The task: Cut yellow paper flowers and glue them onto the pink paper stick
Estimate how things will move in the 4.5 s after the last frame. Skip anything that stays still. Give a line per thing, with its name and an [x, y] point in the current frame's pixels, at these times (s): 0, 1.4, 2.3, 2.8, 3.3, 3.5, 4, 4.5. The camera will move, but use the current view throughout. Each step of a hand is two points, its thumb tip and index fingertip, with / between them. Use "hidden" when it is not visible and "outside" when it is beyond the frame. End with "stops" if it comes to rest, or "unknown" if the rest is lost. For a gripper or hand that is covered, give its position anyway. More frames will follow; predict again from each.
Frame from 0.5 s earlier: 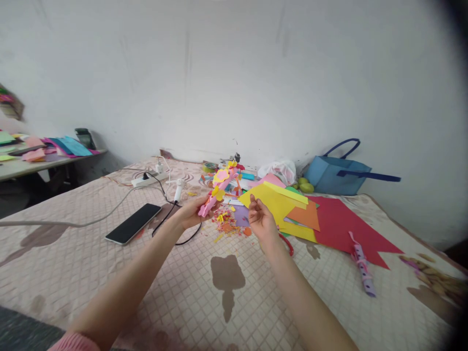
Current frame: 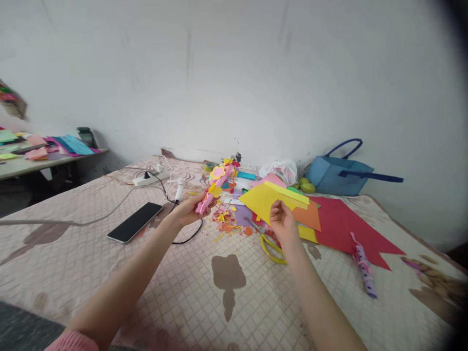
pink paper stick with flowers: [217, 180] [220, 178] [226, 180] [225, 180] [227, 180] [227, 181] [220, 181] [222, 181]
left hand: [207, 194]/[214, 194] [210, 191]/[216, 191] [212, 192]/[218, 193] [212, 192]/[217, 194] [217, 194]/[221, 196] [217, 196]/[221, 196] [212, 196]/[218, 195] [216, 196]/[220, 194]
right hand: [279, 203]/[282, 201] [250, 209]/[248, 214] [238, 197]/[228, 203] [224, 212]/[223, 218] [221, 210]/[219, 210] [220, 210]/[221, 211] [233, 210]/[235, 211] [223, 209]/[225, 212]

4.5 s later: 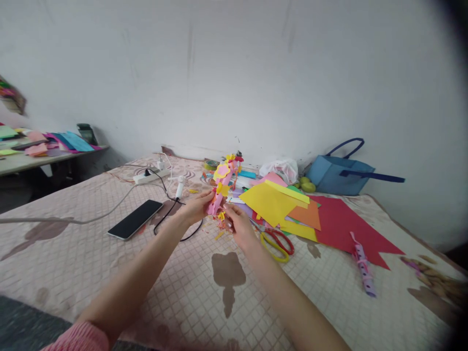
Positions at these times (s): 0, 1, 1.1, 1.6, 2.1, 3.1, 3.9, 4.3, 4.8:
pink paper stick with flowers: [223, 179] [217, 177] [217, 177] [217, 176] [219, 175] [218, 176] [204, 177] [202, 160] [211, 156]
left hand: [217, 194]/[221, 192] [210, 192]/[215, 188] [209, 191]/[214, 189] [207, 191]/[213, 190] [209, 191]/[216, 190] [208, 190]/[215, 190] [197, 190]/[202, 189] [195, 172]/[199, 170] [205, 166]/[207, 166]
right hand: [224, 207]/[226, 210] [265, 199]/[265, 205] [274, 197]/[274, 206] [239, 195]/[242, 193] [234, 185]/[233, 190] [233, 195]/[234, 196] [268, 208]/[269, 208] [255, 220]/[255, 220] [239, 231]/[239, 234]

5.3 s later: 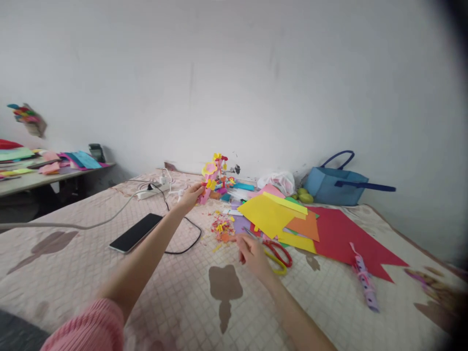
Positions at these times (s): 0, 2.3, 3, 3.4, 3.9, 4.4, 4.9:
pink paper stick with flowers: [213, 175] hidden [212, 186] [216, 187] [220, 189] stops
right hand: [237, 242]/[232, 248] [217, 239]/[212, 240] [227, 227]/[226, 230] [223, 212]/[223, 217] [236, 163]/[235, 170] [236, 172]/[235, 173] [236, 179]/[235, 176]

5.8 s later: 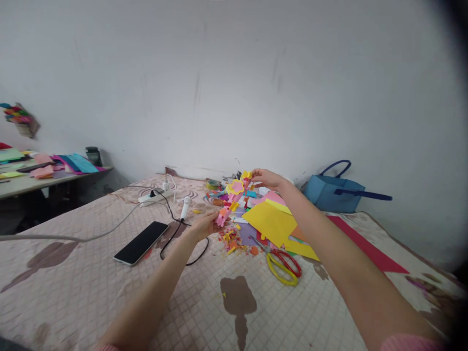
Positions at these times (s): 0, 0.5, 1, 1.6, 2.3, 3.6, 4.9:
pink paper stick with flowers: [235, 194] [235, 193] [237, 191] [236, 193] [230, 193] [226, 185] [228, 170]
left hand: [220, 212]/[224, 215] [218, 209]/[223, 214] [216, 207]/[219, 211] [222, 210]/[223, 210] [225, 218]/[219, 208] [218, 206]/[215, 204] [218, 188]/[215, 186]
right hand: [250, 182]/[250, 179] [250, 182]/[251, 178] [251, 180]/[253, 176] [249, 182]/[251, 178] [243, 185]/[244, 181] [235, 205]/[232, 209] [261, 260]/[255, 251]

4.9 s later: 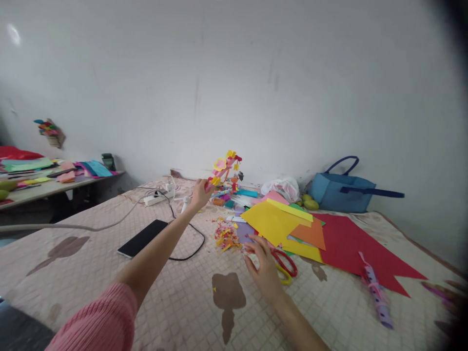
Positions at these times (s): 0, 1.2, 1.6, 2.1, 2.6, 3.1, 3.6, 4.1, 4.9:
pink paper stick with flowers: [223, 170] [225, 196] [225, 196] [222, 199] stops
left hand: [213, 187]/[211, 185] [216, 208]/[214, 205] [217, 209]/[214, 205] [216, 210]/[211, 206] [220, 221]/[221, 219] [224, 272]/[225, 263] [224, 229]/[229, 223] [237, 231]/[241, 229] [223, 233]/[225, 229]
right hand: [250, 256]/[244, 247] [240, 265]/[233, 259] [240, 265]/[233, 260] [240, 265]/[233, 261] [247, 244]/[242, 244] [246, 239]/[244, 234] [258, 236]/[254, 234] [268, 231]/[265, 235] [255, 235]/[246, 233]

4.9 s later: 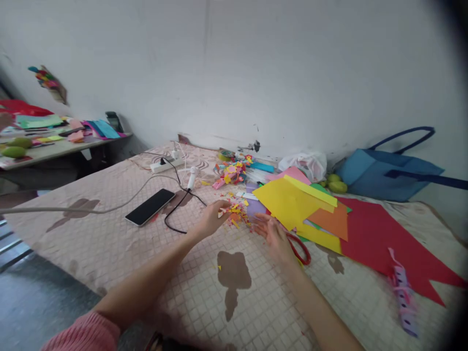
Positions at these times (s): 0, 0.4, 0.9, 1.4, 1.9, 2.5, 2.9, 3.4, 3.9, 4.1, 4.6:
red and yellow scissors: [296, 248] [296, 248] [296, 248] [296, 248] [296, 248] [296, 248] [296, 248] [284, 249] [287, 241] [306, 231] [328, 241]
left hand: [231, 212]/[233, 208] [248, 233]/[245, 226] [235, 215]/[233, 221] [248, 237]/[248, 227] [229, 211]/[227, 218] [227, 201]/[228, 199] [229, 203]/[229, 205] [235, 207]/[237, 205] [238, 218]/[243, 218] [237, 218]/[242, 216] [234, 219]/[241, 211]
right hand: [269, 221]/[258, 217] [280, 217]/[260, 215] [282, 215]/[264, 217] [279, 219]/[261, 219] [271, 223]/[261, 224] [229, 242]/[226, 245] [259, 205]/[255, 209] [282, 244]/[289, 241] [286, 240]/[295, 238] [303, 233]/[314, 233] [303, 226]/[306, 221]

